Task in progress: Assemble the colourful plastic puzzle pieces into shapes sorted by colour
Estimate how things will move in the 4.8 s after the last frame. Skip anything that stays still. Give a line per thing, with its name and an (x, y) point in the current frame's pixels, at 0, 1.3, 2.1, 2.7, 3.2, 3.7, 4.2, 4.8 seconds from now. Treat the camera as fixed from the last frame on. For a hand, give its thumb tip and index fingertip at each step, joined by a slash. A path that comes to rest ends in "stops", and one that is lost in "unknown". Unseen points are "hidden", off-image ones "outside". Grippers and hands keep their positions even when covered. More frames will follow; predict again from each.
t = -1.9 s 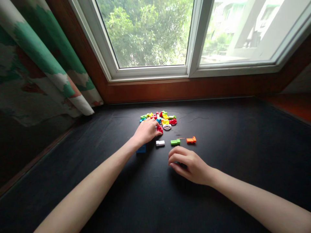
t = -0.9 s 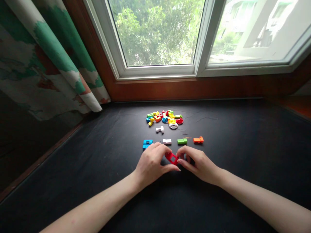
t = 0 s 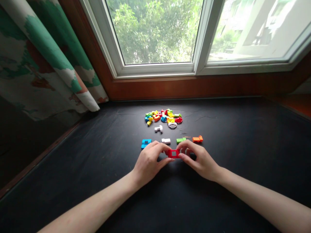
red rectangular puzzle piece with square hole: (173, 153) (173, 153) (174, 159) (174, 156) (174, 160) (172, 158) (172, 161) (174, 164)
left hand: (171, 157)/(170, 153) (172, 155)/(171, 151) (174, 158)/(171, 155) (171, 154)/(170, 152) (174, 159)/(171, 158) (171, 155)/(170, 157) (172, 156)/(170, 159) (172, 159)/(172, 161)
right hand: (179, 154)/(177, 153) (177, 157)/(177, 155) (179, 154)/(178, 159) (177, 162)/(175, 157) (176, 163)/(177, 160) (176, 164)/(174, 159) (175, 166)/(170, 161) (177, 169)/(171, 163)

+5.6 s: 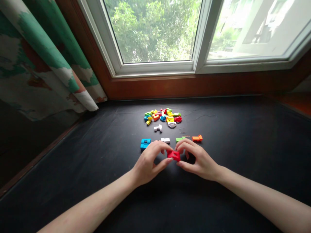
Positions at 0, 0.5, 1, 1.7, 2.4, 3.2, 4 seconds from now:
red rectangular puzzle piece with square hole: (173, 155) (175, 155) (175, 156) (174, 156) (176, 159) (199, 124) (213, 138)
left hand: (171, 158)/(172, 153) (170, 157)/(172, 152) (169, 156)/(172, 152) (169, 154)/(169, 154) (173, 161)/(175, 155) (173, 163)/(177, 157) (175, 170)/(180, 162)
right hand: (177, 162)/(178, 157) (177, 162)/(181, 158) (178, 163)/(179, 156) (177, 164)/(177, 158) (177, 169)/(177, 161) (200, 128)/(203, 128) (213, 141)/(210, 133)

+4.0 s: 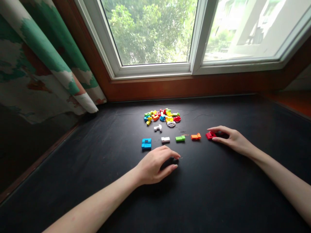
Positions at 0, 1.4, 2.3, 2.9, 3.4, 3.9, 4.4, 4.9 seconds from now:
white T-shaped puzzle piece: (158, 128) (158, 128) (174, 153) (174, 153) (175, 152) (176, 154) stops
left hand: (176, 166)/(180, 159) (158, 129)/(156, 127) (170, 154)/(168, 153) (172, 158)/(168, 154) (171, 156)/(170, 156) (173, 160)/(169, 151) (174, 164)/(172, 152) (173, 163)/(173, 153)
right hand: (211, 138)/(208, 131) (201, 152)/(194, 153) (178, 159)/(175, 151) (178, 157)/(174, 149) (179, 153)/(175, 151) (179, 153)/(176, 152) (180, 154)/(177, 154) (180, 154)/(178, 152)

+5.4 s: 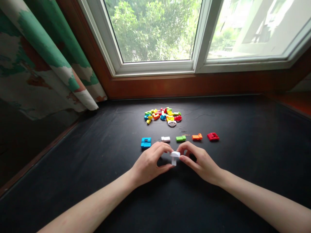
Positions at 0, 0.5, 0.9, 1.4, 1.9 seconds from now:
left hand: (172, 163)/(173, 154) (172, 162)/(175, 153) (171, 160)/(172, 154) (169, 156)/(171, 154) (169, 156)/(173, 155)

